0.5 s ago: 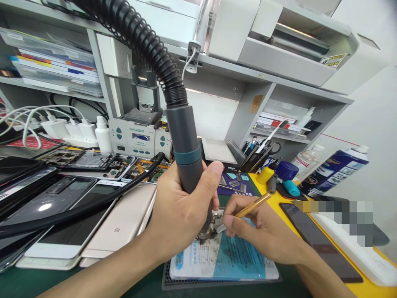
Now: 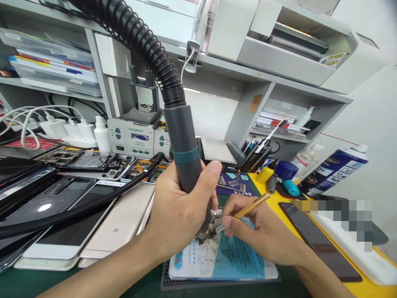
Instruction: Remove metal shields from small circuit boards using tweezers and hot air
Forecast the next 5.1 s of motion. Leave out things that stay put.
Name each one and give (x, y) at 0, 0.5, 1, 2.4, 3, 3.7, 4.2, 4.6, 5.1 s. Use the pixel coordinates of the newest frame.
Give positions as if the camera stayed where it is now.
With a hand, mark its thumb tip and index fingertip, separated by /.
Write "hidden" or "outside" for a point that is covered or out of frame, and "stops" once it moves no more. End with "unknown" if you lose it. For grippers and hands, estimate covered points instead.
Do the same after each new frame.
gold-handled craft knife: (243, 212) (242, 212) (237, 215) (242, 217) (242, 211) (237, 214) (237, 216) (237, 216) (247, 205)
right hand: (221, 220)/(227, 228) (219, 216)/(226, 230) (216, 219)/(223, 233) (221, 221)/(228, 236) (220, 215)/(227, 232) (216, 219)/(219, 235) (215, 220)/(217, 235) (216, 221)/(217, 234) (224, 208)/(230, 226)

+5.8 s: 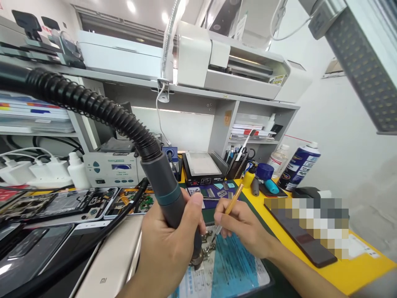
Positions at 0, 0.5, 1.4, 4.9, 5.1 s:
right hand: (214, 214)/(221, 225) (216, 217)/(221, 223) (220, 224)/(221, 227) (221, 209)/(224, 217) (221, 208)/(224, 216)

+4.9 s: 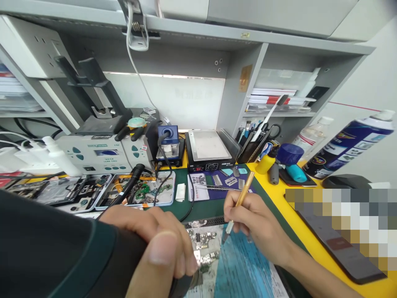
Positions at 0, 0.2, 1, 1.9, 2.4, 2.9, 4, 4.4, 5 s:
grey hot air gun handpiece: hidden hidden (110, 247) (92, 293) (94, 282) (106, 236) (132, 249) (140, 252) (133, 234)

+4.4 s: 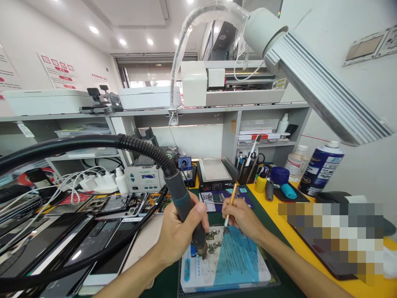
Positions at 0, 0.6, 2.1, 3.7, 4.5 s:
grey hot air gun handpiece: (183, 204) (179, 201) (172, 207) (169, 206) (169, 205)
gold-handled craft knife: (231, 206) (230, 206) (230, 206) (230, 205) (225, 219)
left hand: (203, 202)/(200, 212) (203, 201)/(195, 209) (198, 203)/(190, 212) stops
right hand: (224, 211)/(225, 217) (224, 211)/(225, 218) (224, 211)/(225, 218) (219, 207)/(220, 215) (219, 229)/(218, 232)

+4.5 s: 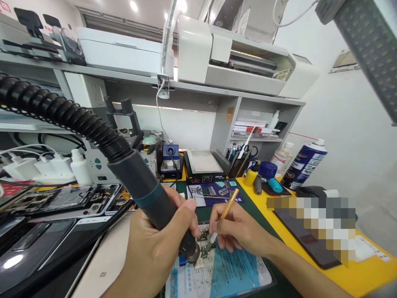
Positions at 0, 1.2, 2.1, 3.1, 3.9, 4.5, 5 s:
gold-handled craft knife: (223, 216) (223, 218) (224, 219) (223, 219) (223, 217) (230, 226) (233, 230)
left hand: (194, 200)/(181, 209) (196, 198)/(183, 209) (196, 199)/(185, 210) (196, 200)/(184, 211) (196, 202)/(185, 214) stops
right hand: (216, 228)/(215, 232) (215, 231)/(214, 236) (214, 235)/(212, 239) (213, 234)/(212, 238) (216, 231)/(215, 237) (217, 241)/(214, 247) (218, 245)/(215, 256)

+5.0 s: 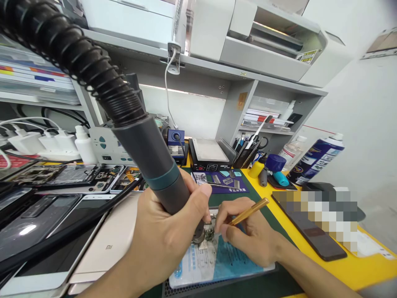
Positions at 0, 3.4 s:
gold-handled craft knife: (241, 217) (228, 188)
right hand: (225, 230)/(222, 240) (238, 174)/(235, 183)

